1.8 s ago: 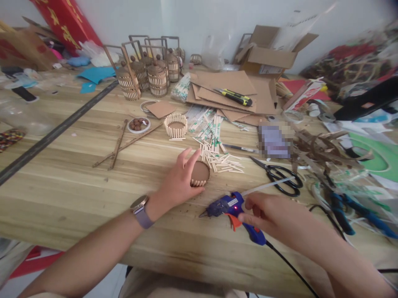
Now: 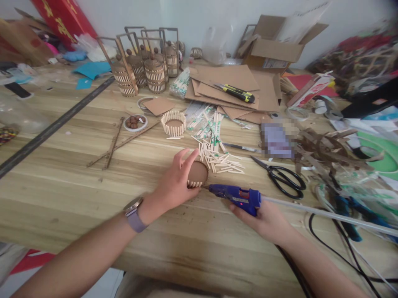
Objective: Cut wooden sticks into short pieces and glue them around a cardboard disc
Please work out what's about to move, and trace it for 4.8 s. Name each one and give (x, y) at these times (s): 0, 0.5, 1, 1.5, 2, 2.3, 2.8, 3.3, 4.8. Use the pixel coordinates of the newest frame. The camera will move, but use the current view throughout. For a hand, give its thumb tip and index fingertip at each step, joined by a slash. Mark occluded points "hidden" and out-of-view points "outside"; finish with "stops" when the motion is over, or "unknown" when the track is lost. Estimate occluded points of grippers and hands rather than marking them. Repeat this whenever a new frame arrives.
blue hot glue gun: (241, 198) (240, 197) (239, 198) (238, 201) (229, 209) stops
short wooden stick: hidden hidden hidden hidden hidden hidden (222, 166) (209, 180) (203, 184)
right hand: (231, 204)/(223, 200) (229, 204)/(223, 202) (229, 203)/(223, 203) (231, 204)/(233, 215) (238, 186)/(242, 194) (225, 172)/(222, 173) (222, 168)/(220, 170) (211, 180)/(203, 181) (206, 186)/(197, 170)

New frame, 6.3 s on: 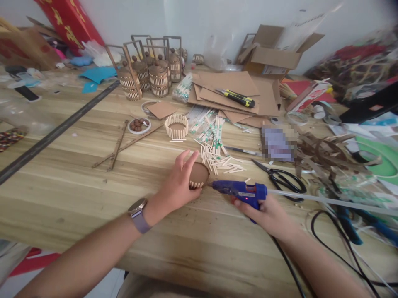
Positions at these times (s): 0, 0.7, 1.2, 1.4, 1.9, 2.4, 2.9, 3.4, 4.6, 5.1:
blue hot glue gun: (245, 192) (240, 198) (239, 198) (240, 199) (238, 201) (239, 210) (230, 216) stops
short wooden stick: hidden hidden hidden hidden hidden hidden hidden (234, 170) (207, 187) (207, 188)
left hand: (197, 186)/(199, 151) (197, 185)/(199, 152) (197, 186)/(199, 151) (197, 185)/(199, 151) (197, 186)/(200, 152) (197, 187)/(199, 151) (198, 187)/(200, 152) (198, 188)/(203, 153) (201, 189)/(205, 155) (203, 188)/(207, 155)
right hand: (232, 201)/(231, 202) (231, 203)/(226, 201) (231, 202)/(225, 201) (231, 203)/(226, 201) (230, 203)/(230, 208) (238, 214)/(241, 233) (242, 179)/(243, 182) (235, 171)/(234, 175) (211, 187)/(205, 187) (209, 187)/(203, 189)

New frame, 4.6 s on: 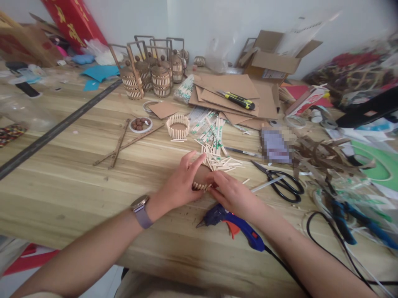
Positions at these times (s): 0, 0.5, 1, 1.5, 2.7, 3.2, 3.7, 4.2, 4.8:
blue hot glue gun: (229, 217) (229, 217) (229, 217) (235, 215) (246, 198) (243, 200) (243, 200) (242, 202) (242, 204)
right hand: (212, 186)/(205, 186) (209, 186)/(204, 188) (239, 212)/(249, 218) (245, 231)/(249, 230) (235, 204)/(230, 203) (233, 205)/(228, 201) (233, 204)/(228, 201) (233, 205)/(228, 202) (234, 205)/(230, 205)

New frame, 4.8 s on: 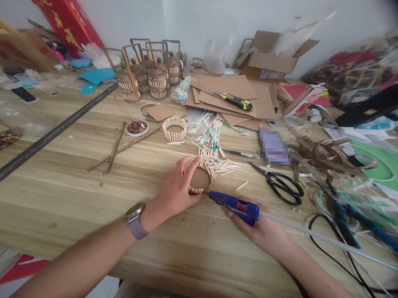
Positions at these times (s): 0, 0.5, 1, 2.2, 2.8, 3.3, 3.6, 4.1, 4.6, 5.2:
blue hot glue gun: (240, 208) (238, 221) (229, 224) (229, 224) (229, 224) (229, 224) (229, 224) (229, 224) (229, 224) (240, 227)
short wooden stick: (242, 185) (242, 185) (241, 187) (225, 185) (210, 190) (206, 191) stops
right hand: (232, 209)/(228, 209) (230, 232)/(234, 240) (248, 190)/(245, 194) (232, 187)/(219, 188) (215, 190)/(209, 189) (210, 190)/(204, 190) (208, 189)/(203, 191) (207, 190)/(204, 193) (225, 199)/(228, 201) (253, 250)/(252, 242)

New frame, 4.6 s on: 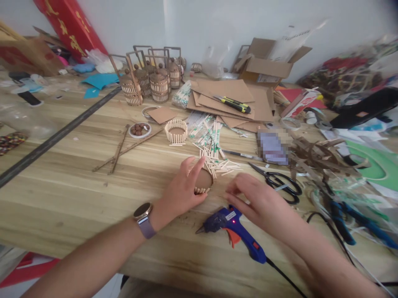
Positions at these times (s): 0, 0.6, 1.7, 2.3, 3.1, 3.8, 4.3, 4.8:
blue hot glue gun: (230, 220) (241, 225) (246, 203) (243, 203) (241, 202) (248, 197) (232, 212) (232, 212)
left hand: (203, 191)/(205, 157) (203, 192)/(203, 156) (201, 191)/(197, 153) stops
right hand: (226, 197)/(229, 199) (254, 246)/(252, 238) (232, 209)/(231, 201) (229, 209)/(229, 203) (228, 207)/(230, 207) (231, 204)/(231, 203) (238, 199)/(249, 210) (231, 176)/(227, 178)

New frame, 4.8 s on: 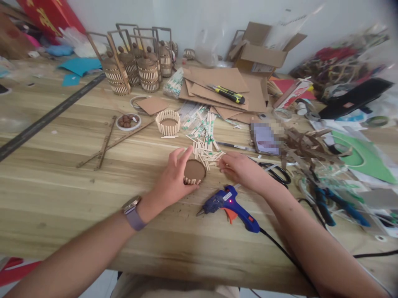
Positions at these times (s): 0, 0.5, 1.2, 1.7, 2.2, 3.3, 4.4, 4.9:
blue hot glue gun: (226, 200) (226, 200) (226, 200) (226, 200) (226, 200) (247, 192) (230, 193) (229, 193)
short wooden stick: hidden (220, 165) (203, 181) (200, 181) (200, 181) (197, 180) stops
left hand: (196, 185)/(193, 146) (196, 185)/(193, 146) (196, 183)/(194, 146) (196, 183)/(194, 145) (197, 185)/(194, 145) (194, 183)/(185, 144) stops
right hand: (225, 168)/(220, 169) (228, 169)/(222, 170) (206, 182)/(203, 182) (204, 182)/(203, 185) (204, 181)/(201, 181) (249, 210)/(256, 207) (219, 198)/(218, 198) (218, 197)/(219, 198)

